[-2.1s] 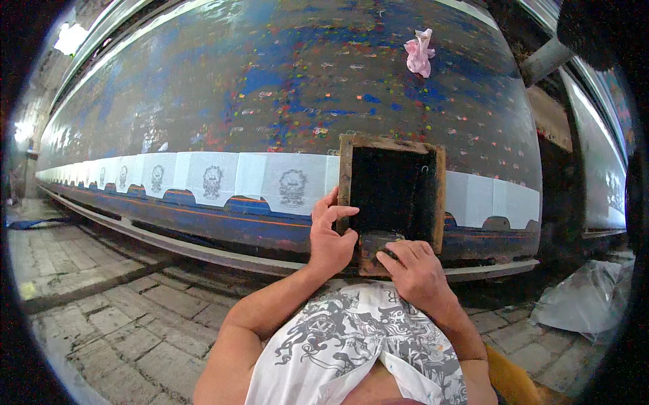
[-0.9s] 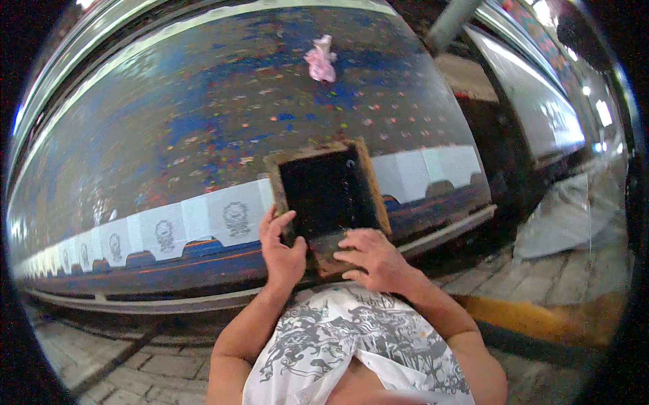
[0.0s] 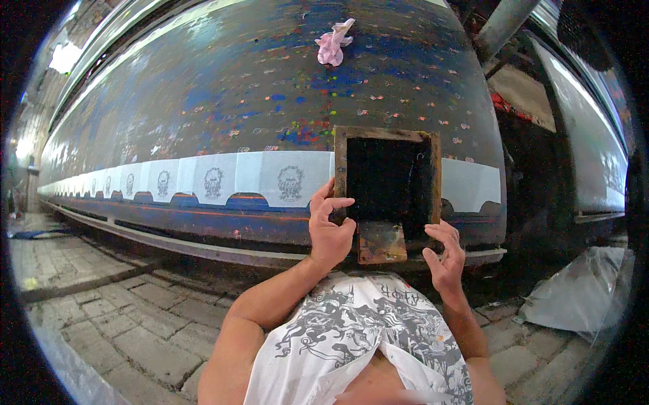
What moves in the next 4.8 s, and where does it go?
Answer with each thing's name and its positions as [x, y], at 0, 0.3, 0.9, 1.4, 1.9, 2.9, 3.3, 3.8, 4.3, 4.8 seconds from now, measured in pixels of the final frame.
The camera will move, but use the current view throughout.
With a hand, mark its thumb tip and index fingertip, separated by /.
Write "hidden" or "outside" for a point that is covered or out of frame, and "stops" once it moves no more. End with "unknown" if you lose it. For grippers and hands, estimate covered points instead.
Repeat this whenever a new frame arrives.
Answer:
wooden screen printing frame: [387, 186] [392, 188] [391, 191] [388, 185] [411, 181] [466, 190] [465, 198] [464, 196] [468, 190] [450, 216]
wooden-handled squeegee: [382, 243] [386, 240] [395, 172] [386, 220] [412, 244] [467, 236] [472, 164] [466, 222] [468, 236] hidden
left hand: [347, 219]/[351, 202] [353, 219]/[357, 202] [350, 215]/[352, 194] [350, 217]/[350, 192] [368, 223]/[375, 206] [433, 220]/[439, 204] [428, 215]/[432, 198] [429, 215]/[431, 197] [416, 231]/[423, 219] [237, 234]/[218, 226]
right hand: [423, 250]/[429, 231] [407, 255]/[413, 235] [415, 174]/[401, 165] [405, 231]/[390, 217] [450, 247]/[456, 229] [478, 243]/[470, 231] [485, 168]/[475, 160] [479, 229]/[468, 217] [467, 243]/[471, 225] [382, 228]/[376, 220]

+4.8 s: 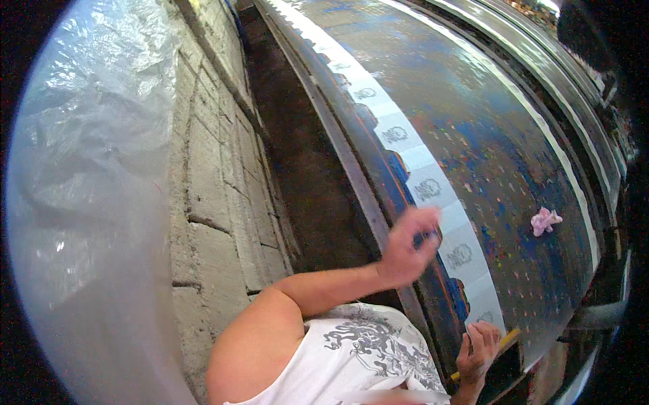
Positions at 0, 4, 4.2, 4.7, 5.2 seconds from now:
translucent plastic sheet: [96, 192] [119, 47] [68, 44] hidden [72, 35]
right hand: [466, 335]/[471, 328] [191, 106]/[181, 105] [172, 63]/[163, 64] [125, 16]/[123, 6] unknown

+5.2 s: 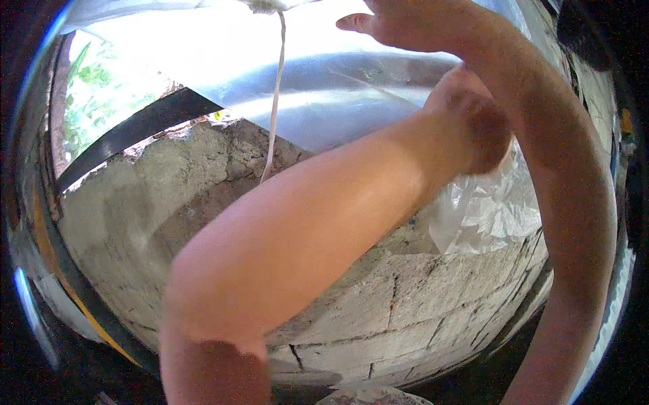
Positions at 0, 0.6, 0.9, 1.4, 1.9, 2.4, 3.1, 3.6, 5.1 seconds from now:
translucent plastic sheet: [365, 76] [390, 116] [486, 59] [575, 59] [547, 70] [554, 80] [495, 19] [510, 14] hidden
left hand: [511, 138]/[517, 109] [287, 79]/[290, 60] outside outside unknown
right hand: [344, 25]/outside [362, 26]/outside [426, 14]/outside [512, 106]/[497, 34] [497, 22]/outside [545, 61]/[537, 20] outside outside [495, 3]/outside

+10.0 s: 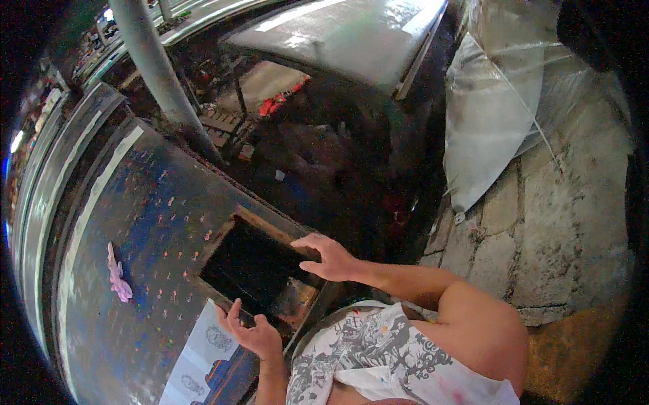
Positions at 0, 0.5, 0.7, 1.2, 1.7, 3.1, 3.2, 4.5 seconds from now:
wooden screen printing frame: [259, 273] [282, 201] [317, 175] [354, 123] [391, 85] [362, 72] [360, 76] [378, 55]
wooden-handled squeegee: [294, 302] [324, 235] [353, 201] [382, 152] [399, 109] [390, 86] [389, 90] [406, 63]
left hand: [254, 320]/[237, 302] [269, 266]/[248, 251] [303, 233]/[281, 217] [339, 159]/[332, 137] [367, 88]/[364, 74] [381, 104]/[373, 105] [373, 119]/[360, 116] [341, 85]/[333, 80]
right hand: [301, 266]/[292, 243] [340, 209]/[329, 177] [364, 164]/[355, 144] [391, 121]/[382, 123] [423, 99]/[414, 100] [386, 57]/[379, 59] [388, 59]/[380, 60] [395, 51]/[386, 51]

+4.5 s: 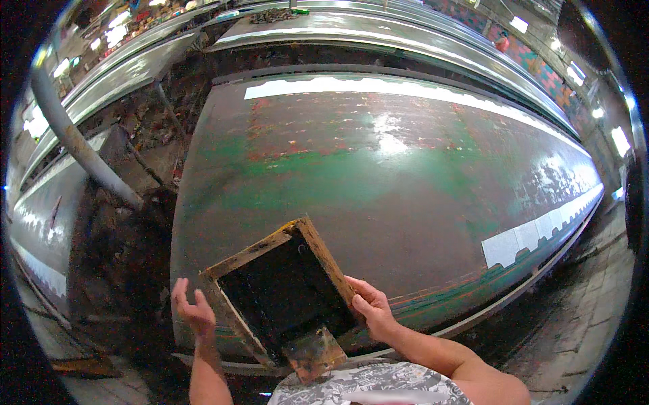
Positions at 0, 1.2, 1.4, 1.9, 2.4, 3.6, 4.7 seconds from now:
wooden screen printing frame: [284, 294] [373, 277] [400, 271] [470, 243] [514, 248] [526, 214] [509, 252]
wooden-handled squeegee: [313, 354] [380, 331] [406, 323] [474, 288] [516, 284] [529, 247] [514, 284]
left hand: [195, 293]/[184, 281] [332, 303]/[322, 283] [359, 300]/[352, 280] [448, 260]/[446, 243] [499, 257]/[502, 244] [515, 224]/[517, 209] [499, 269]/[499, 259]
right hand: [349, 298]/[342, 279] [419, 285]/[412, 271] [442, 280]/[433, 266] [494, 262]/[487, 252] [534, 269]/[528, 262] [542, 229]/[538, 218] [527, 264]/[522, 252]

